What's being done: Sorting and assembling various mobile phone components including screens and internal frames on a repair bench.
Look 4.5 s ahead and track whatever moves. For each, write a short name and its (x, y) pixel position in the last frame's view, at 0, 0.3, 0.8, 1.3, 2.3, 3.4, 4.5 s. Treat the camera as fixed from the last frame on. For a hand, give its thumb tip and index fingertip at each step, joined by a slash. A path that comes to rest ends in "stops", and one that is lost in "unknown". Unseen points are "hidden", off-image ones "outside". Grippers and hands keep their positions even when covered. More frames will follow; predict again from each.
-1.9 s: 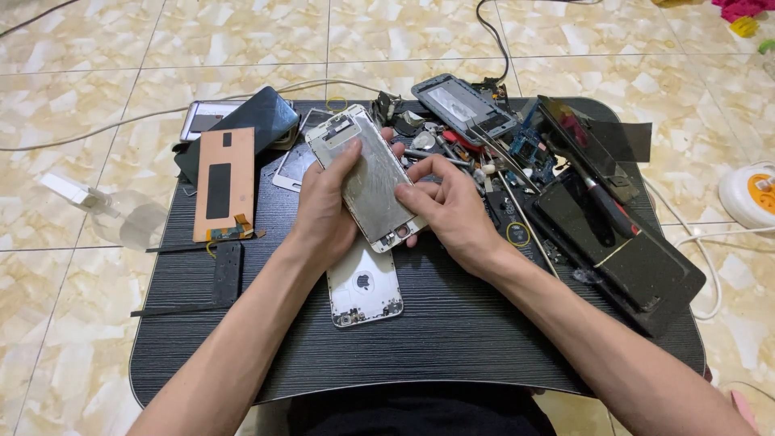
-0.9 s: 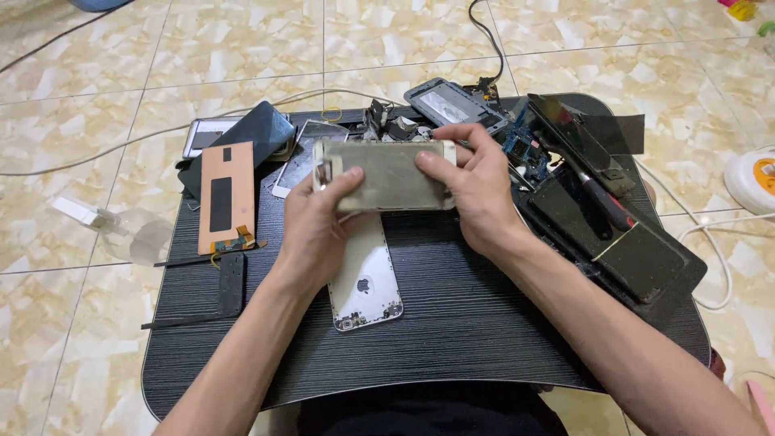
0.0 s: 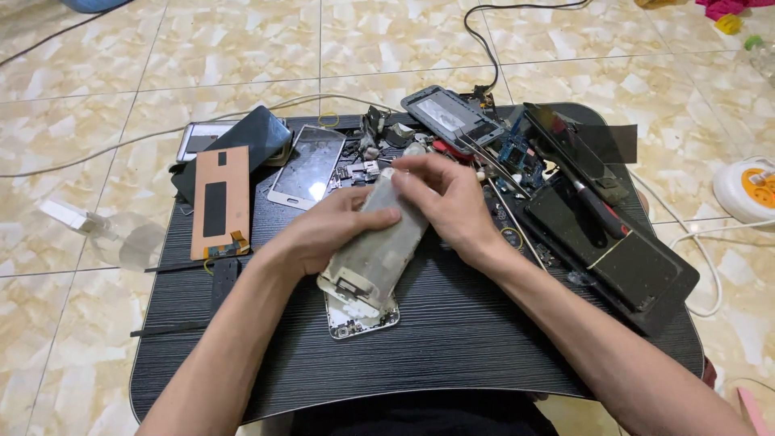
white phone screen assembly with metal backplate: (378, 237) (362, 224) (347, 206) (344, 199) (339, 186) (359, 201) (374, 209)
silver iPhone back housing: (358, 297) (358, 297) (358, 297) (358, 297) (327, 262) (323, 247) (323, 247)
left hand: (409, 213)/(407, 208) (384, 191)/(385, 193) (359, 175)/(361, 169) (365, 167)/(365, 166) (346, 151)/(342, 143) (373, 165)/(366, 155) (377, 175)/(370, 167)
right hand: (393, 177)/(392, 162) (422, 160)/(423, 190) (391, 224)/(380, 212) (366, 285)/(399, 275) (352, 301)/(357, 271) (400, 229)/(398, 224) (410, 211)/(397, 210)

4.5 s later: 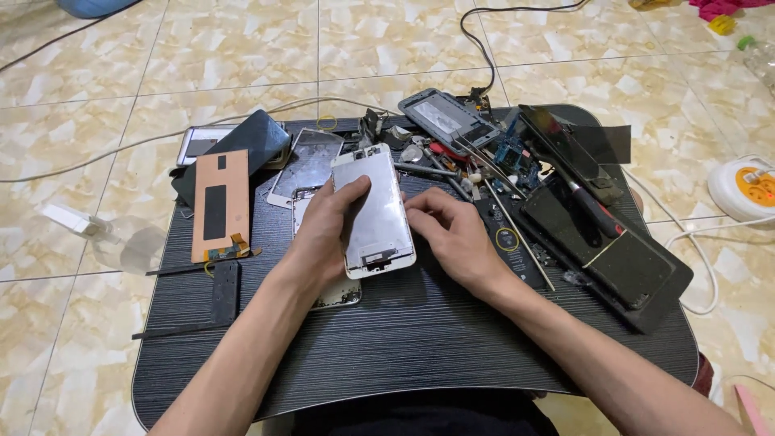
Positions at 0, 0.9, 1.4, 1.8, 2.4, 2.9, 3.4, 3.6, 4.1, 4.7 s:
white phone screen assembly with metal backplate: (373, 211) (386, 217) (400, 211) (406, 211) (408, 210) (408, 208) (403, 211) (404, 202) (400, 209) (398, 213)
silver iPhone back housing: (320, 246) (320, 246) (320, 246) (331, 250) (293, 226) stops
left hand: (375, 177)/(368, 169) (389, 180)/(387, 174) (374, 172)/(369, 161) (361, 214)/(328, 182) (332, 194)/(317, 165) (350, 159)/(350, 142) (381, 163)/(389, 169) (365, 165)/(405, 173) (367, 164)/(402, 173) (401, 179)/(403, 191)
right hand: (408, 212)/(395, 211) (403, 210)/(403, 223) (406, 204)/(415, 217) (415, 203)/(421, 213) (416, 202)/(422, 209) (419, 200)/(423, 208) (414, 201)/(421, 212) (414, 196)/(419, 207) (405, 197)/(417, 214) (399, 202)/(409, 216)

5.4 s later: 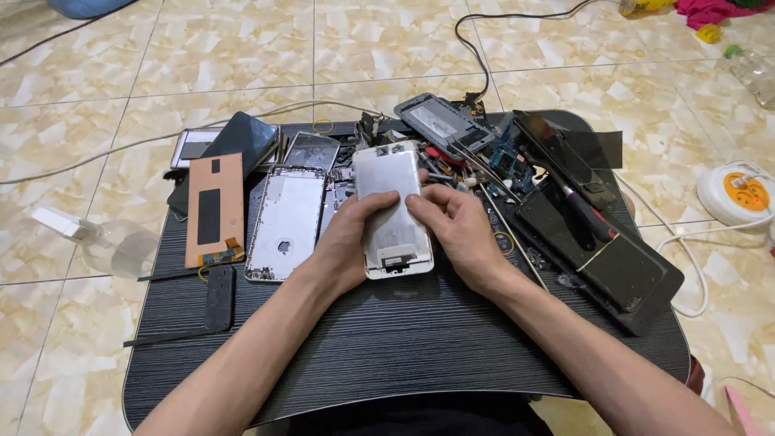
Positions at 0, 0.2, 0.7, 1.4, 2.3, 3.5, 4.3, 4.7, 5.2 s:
white phone screen assembly with metal backplate: (392, 210) (382, 207) (375, 207) (372, 204) (357, 201) (362, 208) stops
small gray precision screwdriver: (438, 179) (438, 179) (438, 179) (438, 179) (411, 173) (373, 263) (374, 242) (380, 234) (387, 231)
left hand: (406, 186)/(407, 184) (402, 181)/(405, 175) (387, 183)/(395, 169) (384, 183)/(388, 167) (367, 187)/(370, 164) (389, 189)/(391, 169) (384, 179)/(389, 167) stops
right hand: (401, 197)/(399, 207) (408, 201)/(404, 205) (421, 192)/(420, 216) (405, 221)/(409, 222) (436, 181)/(444, 170) (391, 248)/(369, 250) (399, 236)/(380, 232) (405, 234)/(384, 225) (410, 233)/(392, 219)

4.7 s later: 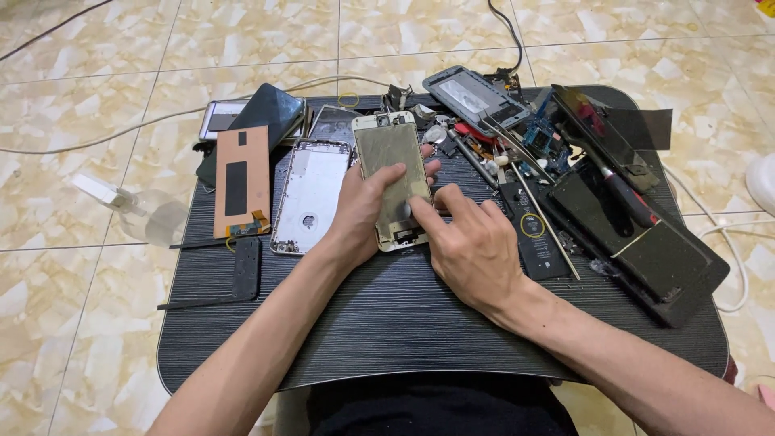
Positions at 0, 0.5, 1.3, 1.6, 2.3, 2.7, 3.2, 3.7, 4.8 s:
white phone screen assembly with metal backplate: (394, 180) (394, 183) (405, 192) (409, 201) (412, 210) stops
small gray precision screwdriver: (413, 208) (419, 205) (408, 220) (410, 221) (427, 224) hidden hidden hidden (440, 216)
left hand: (412, 155)/(418, 142) (415, 157)/(421, 144) (416, 185)/(396, 152) (423, 196)/(397, 151) (488, 179)/(478, 191) (505, 179)/(483, 207) (499, 190)/(489, 203) (499, 170)/(483, 189) (465, 184)/(470, 181)
right hand: (432, 213)/(410, 203) (437, 212)/(419, 197) (428, 217)/(406, 207) (432, 216)/(406, 204) (420, 233)/(411, 220) (415, 236)/(410, 225) (413, 237)/(414, 231) (416, 238)/(410, 230) (415, 249)/(398, 237)

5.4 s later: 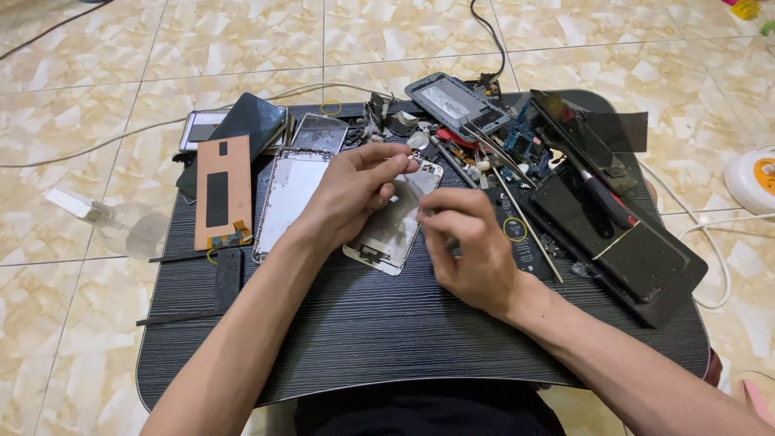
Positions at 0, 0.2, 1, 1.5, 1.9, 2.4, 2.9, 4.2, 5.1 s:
small gray precision screwdriver: (418, 188) (426, 180) (442, 179) (457, 173) (463, 165) (465, 163) (460, 165) (458, 170) (475, 160)
left hand: (405, 156)/(408, 148) (401, 158)/(405, 147) (399, 159)/(402, 149) (403, 161)/(405, 152) (406, 161)/(408, 151) (398, 156)/(402, 153) (401, 157)/(402, 155) (395, 150)/(404, 155) (407, 177)/(400, 163)
right hand: (423, 217)/(424, 217) (442, 194)/(454, 206) (461, 182)/(472, 191) (473, 168)/(485, 157) (463, 165)/(500, 139) (472, 160)/(501, 143) (469, 162)/(493, 145) (470, 166)/(491, 145) (490, 155)/(511, 140)

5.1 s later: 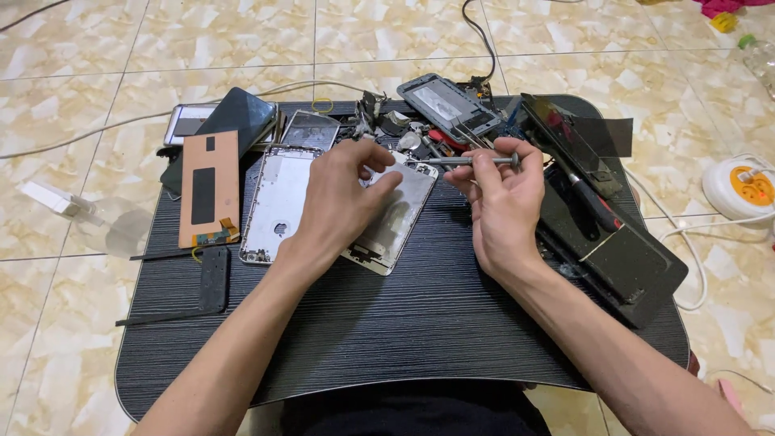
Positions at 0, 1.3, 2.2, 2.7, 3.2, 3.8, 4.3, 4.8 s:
white phone screen assembly with metal backplate: (386, 216) (386, 216) (386, 216) (386, 216) (390, 209) (362, 158) stops
small gray precision screwdriver: (466, 161) (460, 168) (461, 161) (469, 160) (475, 157) (458, 167) (440, 184) (433, 190)
left hand: (398, 176)/(391, 163) (397, 173)/(403, 167) (403, 177)/(406, 170) (385, 189)/(362, 168) (419, 214)/(370, 181) (405, 136)/(379, 139) (391, 137)/(373, 133) (395, 138)/(372, 132)
right hand: (481, 156)/(502, 142) (476, 161)/(494, 147) (467, 162)/(504, 125) (474, 162)/(510, 132) (481, 158)/(516, 128) (462, 165)/(506, 125) (435, 190)/(471, 142) (425, 197)/(458, 151)

